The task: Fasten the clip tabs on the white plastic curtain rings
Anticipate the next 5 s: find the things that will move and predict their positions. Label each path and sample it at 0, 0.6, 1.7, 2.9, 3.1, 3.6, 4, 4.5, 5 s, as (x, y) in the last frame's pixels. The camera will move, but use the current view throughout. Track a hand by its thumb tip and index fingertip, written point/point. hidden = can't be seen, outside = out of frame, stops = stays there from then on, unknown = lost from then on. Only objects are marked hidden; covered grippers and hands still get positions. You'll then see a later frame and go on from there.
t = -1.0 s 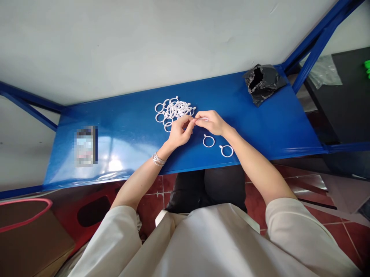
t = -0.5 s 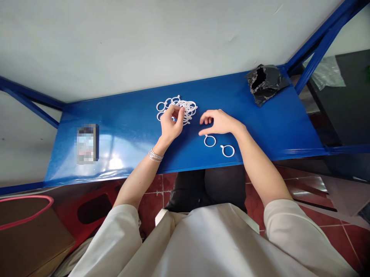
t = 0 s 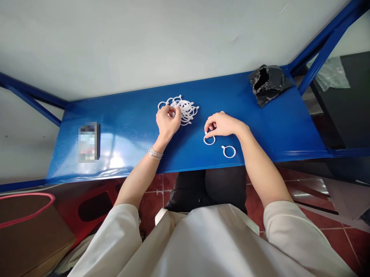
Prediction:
white plastic curtain ring: (209, 139) (201, 128) (199, 127) (202, 121) (200, 117) (204, 119) (205, 120) (193, 106) hidden
white plastic curtain ring: (230, 152) (230, 152) (230, 152) (230, 152) (230, 152) (230, 152) (230, 152) (230, 152) (220, 145)
left hand: (177, 107)/(175, 115) (200, 121)/(194, 119) (195, 123)/(196, 118) (198, 119)/(197, 118) (197, 117)/(193, 118) (199, 119)/(196, 126) (200, 120)/(197, 128) (185, 108)/(185, 116) (170, 102)/(170, 111)
right hand: (204, 138)/(207, 135) (195, 126)/(199, 121) (191, 125)/(198, 123) (196, 111)/(200, 117) (193, 126)/(194, 116) (195, 121)/(200, 125) (199, 122)/(202, 125) (208, 141)/(211, 128) (213, 143)/(215, 142)

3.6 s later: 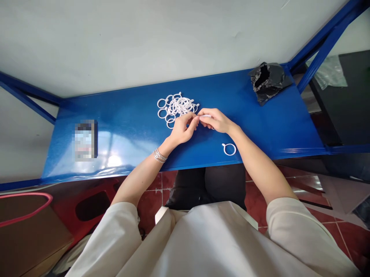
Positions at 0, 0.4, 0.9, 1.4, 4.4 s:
white plastic curtain ring: (205, 116) (205, 117) (194, 104) hidden hidden
white plastic curtain ring: (230, 149) (230, 149) (230, 149) (220, 142) (205, 132)
left hand: (200, 116)/(197, 124) (201, 118)/(198, 126) (186, 106)/(185, 113) (170, 99)/(170, 109) unknown
right hand: (196, 119)/(200, 122) (199, 120)/(203, 123) (209, 138)/(211, 126) (214, 140)/(215, 140) (205, 127)/(206, 127)

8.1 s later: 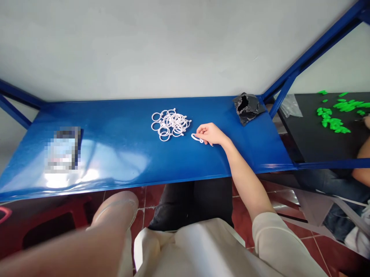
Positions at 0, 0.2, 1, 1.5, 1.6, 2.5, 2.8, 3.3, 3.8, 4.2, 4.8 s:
white plastic curtain ring: (197, 138) (199, 132) (191, 134) (192, 136) (191, 130) (191, 132) (196, 134) (197, 127) hidden hidden hidden
pile of white curtain rings: (171, 124) (171, 124) (171, 124) (171, 124) (171, 124) (171, 124) (171, 124) (173, 124) (190, 127) (195, 140) (196, 139)
right hand: (192, 137)/(197, 137) (190, 131)/(197, 130) (191, 131)/(193, 136) (192, 129)/(197, 138) (192, 129)/(191, 131) (186, 137)/(188, 136) (190, 137)/(201, 138) (188, 129)/(189, 126) (189, 126)/(193, 110) (187, 132)/(188, 123) (192, 128)/(194, 118)

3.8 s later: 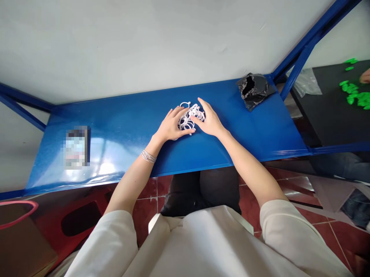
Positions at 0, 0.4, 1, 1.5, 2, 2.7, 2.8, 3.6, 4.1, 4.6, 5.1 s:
pile of white curtain rings: (190, 118) (196, 131) (197, 129) (218, 125) (217, 120) stops
white plastic curtain ring: hidden hidden hidden hidden (193, 129) (188, 123) (188, 124) (186, 124) (184, 116) (188, 118) (189, 120)
left hand: (195, 133)/(190, 108) (202, 140)/(200, 117) (194, 149)/(195, 111) (222, 130)/(216, 102) (197, 130)/(195, 123) (190, 119)/(185, 125) (189, 120)/(184, 126) (188, 127)/(182, 131) (183, 117)/(183, 123) (190, 122)/(190, 126) (192, 126)/(189, 128)
right hand: (190, 116)/(193, 99) (188, 122)/(189, 114) (193, 119)/(195, 108) (206, 111)/(207, 102) (198, 115)/(197, 113) (186, 120)/(192, 120) (186, 120)/(191, 121) (180, 128)/(194, 129) (189, 122)/(190, 116) (186, 128)/(184, 109) (187, 126)/(184, 110)

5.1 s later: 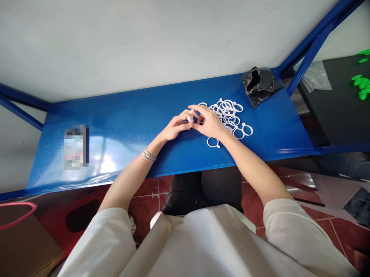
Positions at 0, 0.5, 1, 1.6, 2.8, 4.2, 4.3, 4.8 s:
white plastic curtain ring: (190, 119) (189, 116) (188, 113) (186, 112) (189, 119) (177, 117) (174, 118) (146, 117)
white plastic curtain ring: hidden (204, 112) (200, 105) (200, 107) (195, 115) (181, 113) (176, 113) (143, 113)
left hand: (194, 124)/(190, 127) (193, 117)/(190, 122) (191, 116)/(190, 117) (192, 116)/(190, 116) (194, 124)/(193, 118) (183, 108)/(184, 118) (182, 107)/(179, 118) (154, 115)/(146, 113)
right hand: (188, 124)/(185, 108) (201, 113)/(198, 112) (202, 104)/(201, 107) (202, 100)/(201, 105) (193, 109)/(193, 103) (189, 120)/(187, 114) (191, 118)/(189, 115) (197, 111)/(197, 110)

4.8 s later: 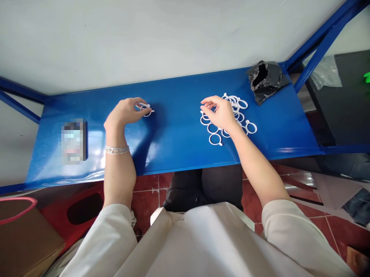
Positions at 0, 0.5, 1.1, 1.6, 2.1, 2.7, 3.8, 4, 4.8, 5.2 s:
white plastic curtain ring: (146, 112) (137, 115) stops
white plastic curtain ring: (143, 108) (141, 110) (137, 114) stops
white plastic curtain ring: hidden hidden (211, 110) (191, 118) (190, 122) (193, 118) (194, 119) (192, 113) (193, 113) (193, 116)
white plastic curtain ring: hidden hidden hidden hidden hidden hidden (207, 104) (207, 105) (200, 115) (205, 115)
left hand: (155, 111)/(147, 108) (150, 101)/(147, 96) (173, 105)/(169, 102) (196, 121)/(191, 123) (192, 128)/(184, 130) (193, 117)/(189, 124) (192, 119)/(192, 122) (193, 118)/(193, 117) (193, 111)/(194, 118) (198, 123)/(198, 112)
right hand: (199, 107)/(200, 106) (203, 109)/(203, 107) (205, 108)/(201, 110) (189, 123)/(193, 122) (187, 125)/(203, 128) (190, 115)/(195, 117) (208, 107)/(206, 110) (207, 108)/(205, 110) (190, 115)/(192, 116) (190, 115)/(190, 116)

